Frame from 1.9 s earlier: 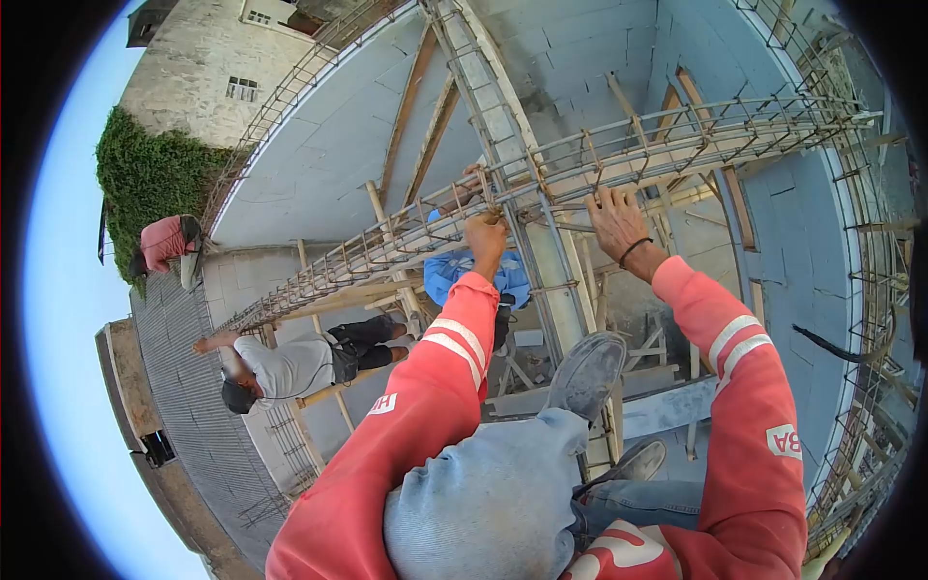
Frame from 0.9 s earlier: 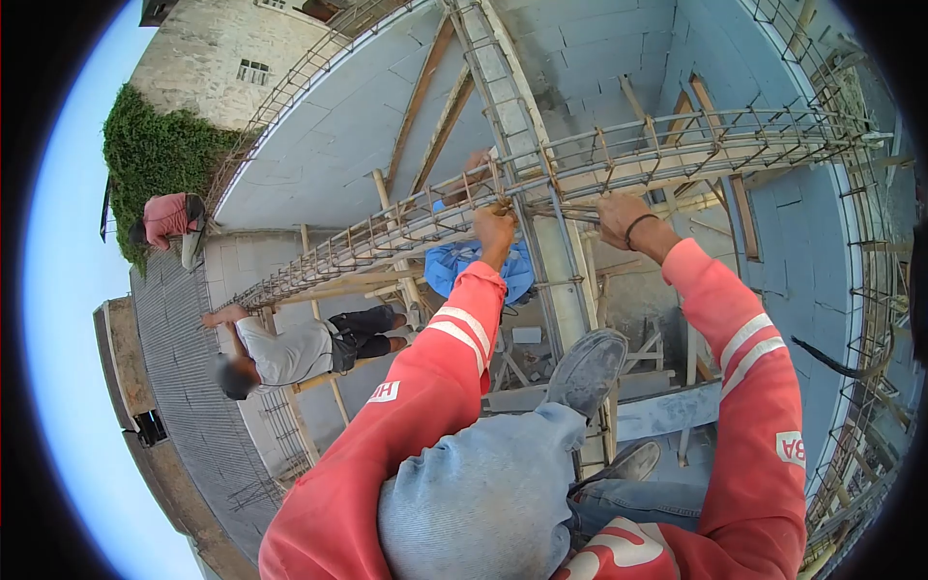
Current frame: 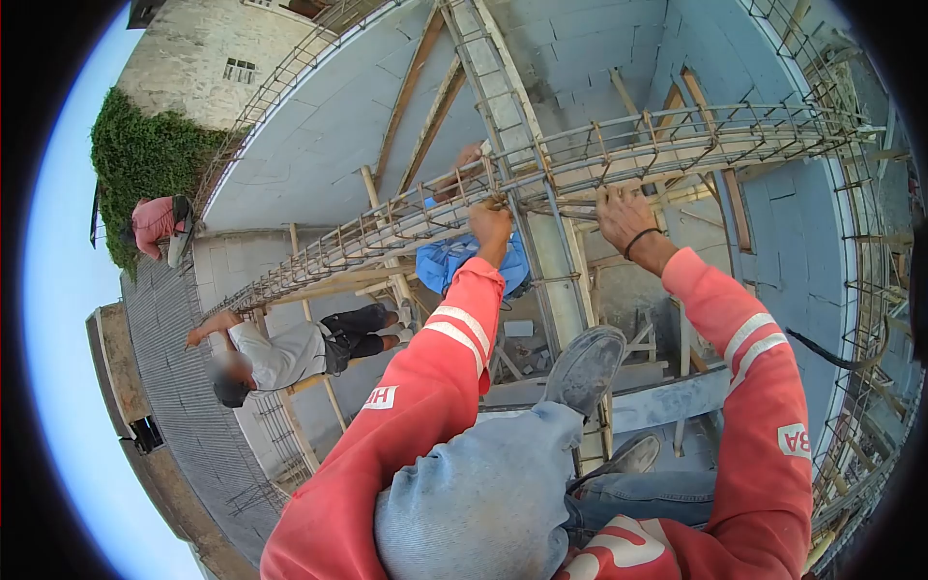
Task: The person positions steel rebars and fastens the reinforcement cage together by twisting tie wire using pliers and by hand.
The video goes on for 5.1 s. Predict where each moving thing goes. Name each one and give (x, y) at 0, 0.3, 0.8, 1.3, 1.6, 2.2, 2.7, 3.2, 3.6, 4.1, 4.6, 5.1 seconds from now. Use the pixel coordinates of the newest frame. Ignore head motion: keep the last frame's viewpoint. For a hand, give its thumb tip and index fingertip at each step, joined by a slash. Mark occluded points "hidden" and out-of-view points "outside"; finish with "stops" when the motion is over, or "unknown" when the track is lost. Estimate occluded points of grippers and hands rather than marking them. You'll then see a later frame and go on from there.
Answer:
long-handled steel pliers: (568, 210) (567, 207) (574, 210) (583, 208) (589, 221) (583, 221) (595, 223) (600, 226) (603, 229) (586, 224) (580, 240) (613, 235)
left hand: (503, 207)/(504, 194) (504, 205)/(503, 197) (503, 211)/(502, 197) (509, 228)/(493, 216) (545, 222)/(548, 204) (545, 215)/(543, 198) (543, 224)/(543, 205) (544, 220)/(546, 210) (547, 223)/(546, 210) (545, 222)/(546, 208) (541, 227)/(543, 204) (540, 219)/(540, 208)
right hand: (606, 208)/(607, 196) (608, 201)/(611, 186) (606, 229)/(613, 204) (614, 209)/(618, 198) (616, 244)/(624, 230) (596, 229)/(617, 223) (627, 227)/(621, 223) (649, 234)/(643, 228) (658, 207)/(661, 188) (606, 220)/(608, 200) (583, 266)/(588, 254) (635, 248)/(619, 240)

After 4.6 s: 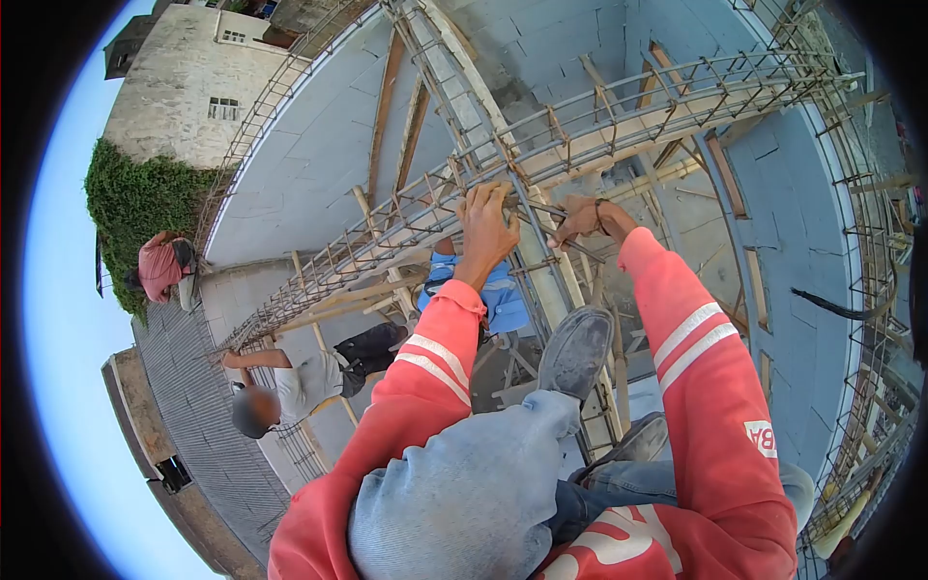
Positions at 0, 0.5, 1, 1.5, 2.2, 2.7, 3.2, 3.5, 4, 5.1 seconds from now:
long-handled steel pliers: (552, 223) (582, 213) (537, 198) (516, 194) hidden hidden hidden hidden (532, 211) (515, 195)
left hand: (510, 216)/(508, 193) (509, 208)/(508, 198) (484, 216)/(467, 207) (470, 212)/(488, 206) (481, 201)/(492, 196) (479, 204)/(492, 195) (487, 207)/(493, 202) (489, 205)/(498, 202) (449, 216)/(434, 204) (465, 204)/(446, 190)
right hand: (558, 248)/(563, 236) (606, 222)/(590, 217) (559, 201)/(560, 185) (540, 200)/(548, 185) (521, 209)/(527, 193) (520, 187)/(522, 182) (505, 196)/(510, 192) (514, 186)/(516, 189) (532, 227)/(540, 223) (546, 226)/(557, 216)

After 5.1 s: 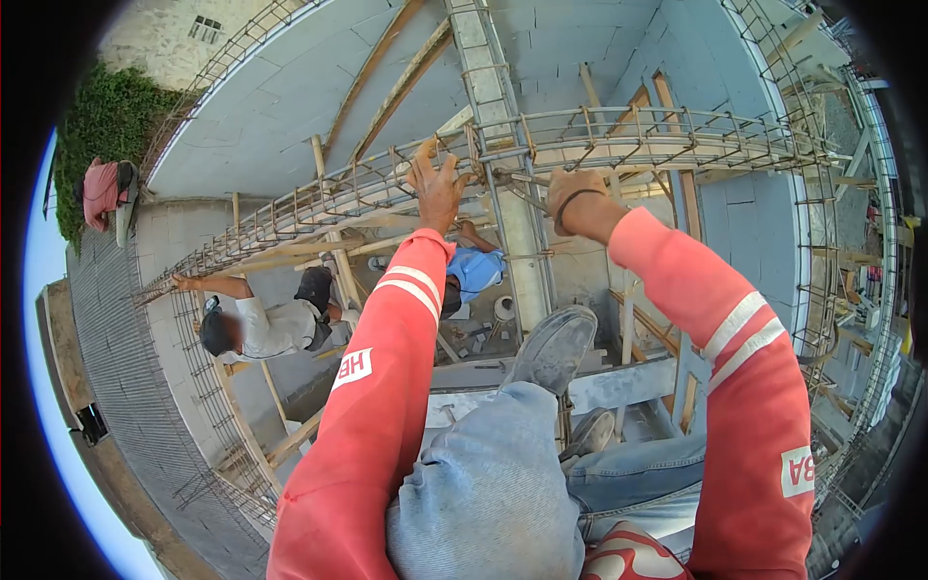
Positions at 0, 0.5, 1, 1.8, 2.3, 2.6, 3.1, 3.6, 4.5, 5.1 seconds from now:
right hand: (556, 221)/(567, 214) (559, 196)/(568, 210) (564, 188)/(571, 170) (538, 242)/(550, 244) (548, 203)/(557, 189) (554, 200)/(565, 218) (571, 204)/(560, 164) (545, 201)/(558, 212) (545, 218)/(562, 221) (561, 212)/(561, 194)

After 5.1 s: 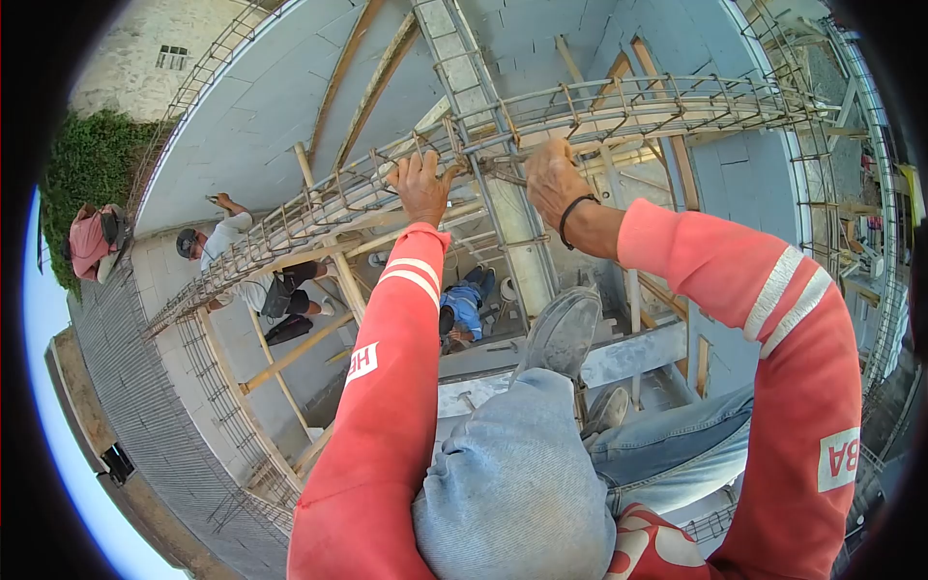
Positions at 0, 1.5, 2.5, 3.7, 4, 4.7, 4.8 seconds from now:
long-handled steel pliers: (515, 174) (666, 283) (682, 333) (668, 329) (680, 331) (675, 330) (674, 334)
left hand: (456, 171)/(436, 161) (689, 232)/(677, 245) (707, 298)/(692, 304) (691, 287)/(679, 298) (703, 289)/(694, 301) (697, 285)/(676, 305) (694, 292)/(673, 310)
right hand: (553, 196)/(550, 178) (675, 336)/(666, 334) (706, 335)/(698, 317) (726, 347)/(734, 338) (666, 351)/(698, 320) (665, 351)/(673, 342) (665, 349)/(674, 342)

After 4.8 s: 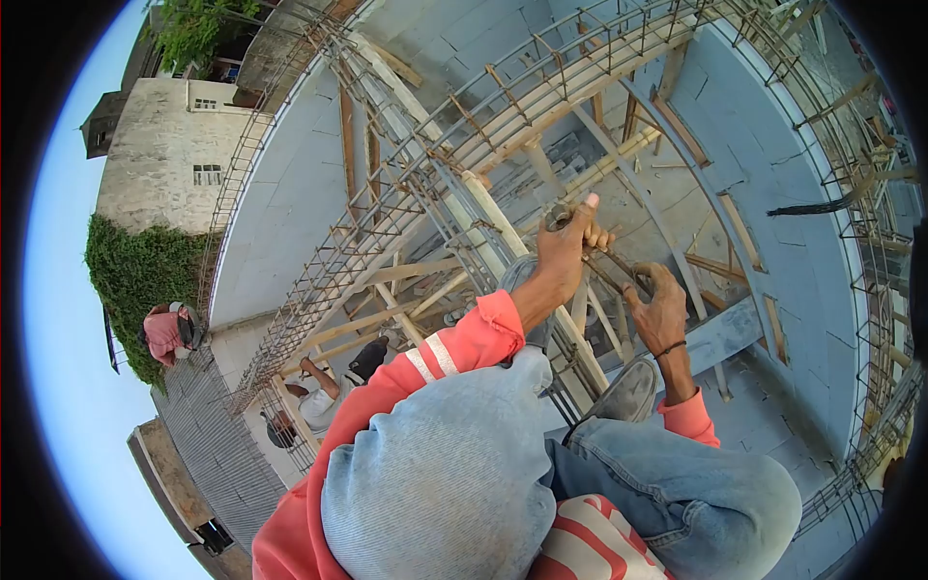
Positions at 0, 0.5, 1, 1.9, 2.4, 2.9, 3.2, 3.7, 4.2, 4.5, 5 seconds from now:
long-handled steel pliers: (596, 255) (594, 238) (614, 252) (539, 143) (650, 214) (601, 182) (659, 208) (661, 223) (685, 244) (685, 245) (647, 214)
left hand: (593, 199)/(583, 229) (560, 175)/(562, 212) (571, 168)/(567, 210) (443, 96)/(465, 136) (627, 151)/(629, 194) (545, 107)/(550, 152) (630, 140)/(628, 184) (661, 188)/(656, 210) (696, 225)/(686, 229) (696, 231)/(682, 221) (649, 164)/(644, 173)
right hand: (625, 285)/(638, 276) (639, 266)/(659, 255) (674, 272)/(670, 256) (704, 313)/(715, 284) (631, 257)/(649, 244) (747, 271)/(761, 266) (644, 250)/(661, 228) (649, 251)/(659, 238) (662, 250)/(677, 246) (671, 249)/(684, 247) (653, 247)/(661, 251)

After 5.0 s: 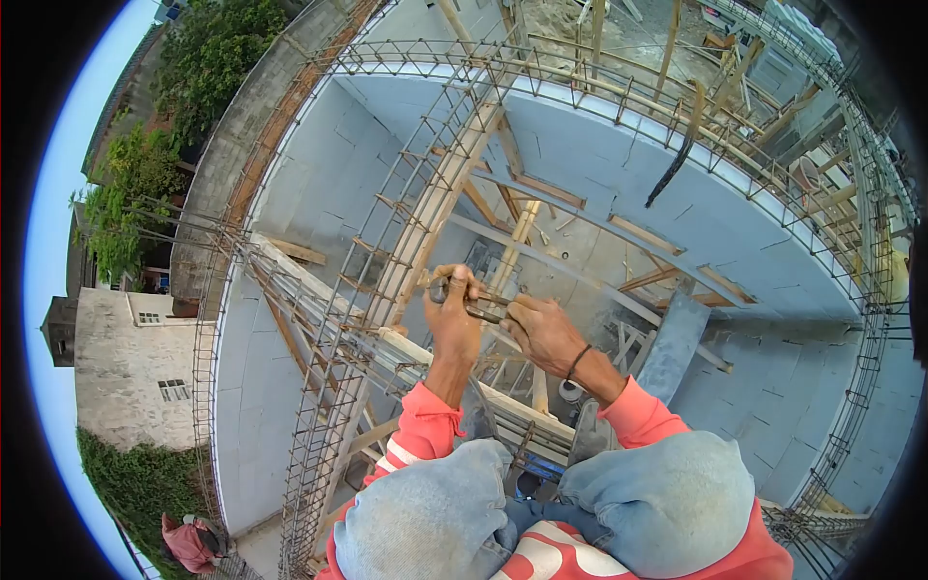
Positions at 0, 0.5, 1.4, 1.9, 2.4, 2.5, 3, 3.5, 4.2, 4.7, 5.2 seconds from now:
long-handled steel pliers: (480, 302) (456, 302) (363, 286) (553, 282) (440, 113) (436, 69) outside hidden hidden hidden hidden
left hand: (460, 267)/(463, 274) (413, 266)/(421, 269) (325, 250)/(329, 257) (564, 231)/(556, 239) (423, 35)/(430, 44) outside unknown
right hand: (508, 319)/(519, 317) (506, 333)/(512, 323) (610, 318)/(608, 308) (542, 304)/(548, 284) (664, 268)/(669, 271) (678, 258)/(683, 255) (690, 491)/(685, 466) unknown

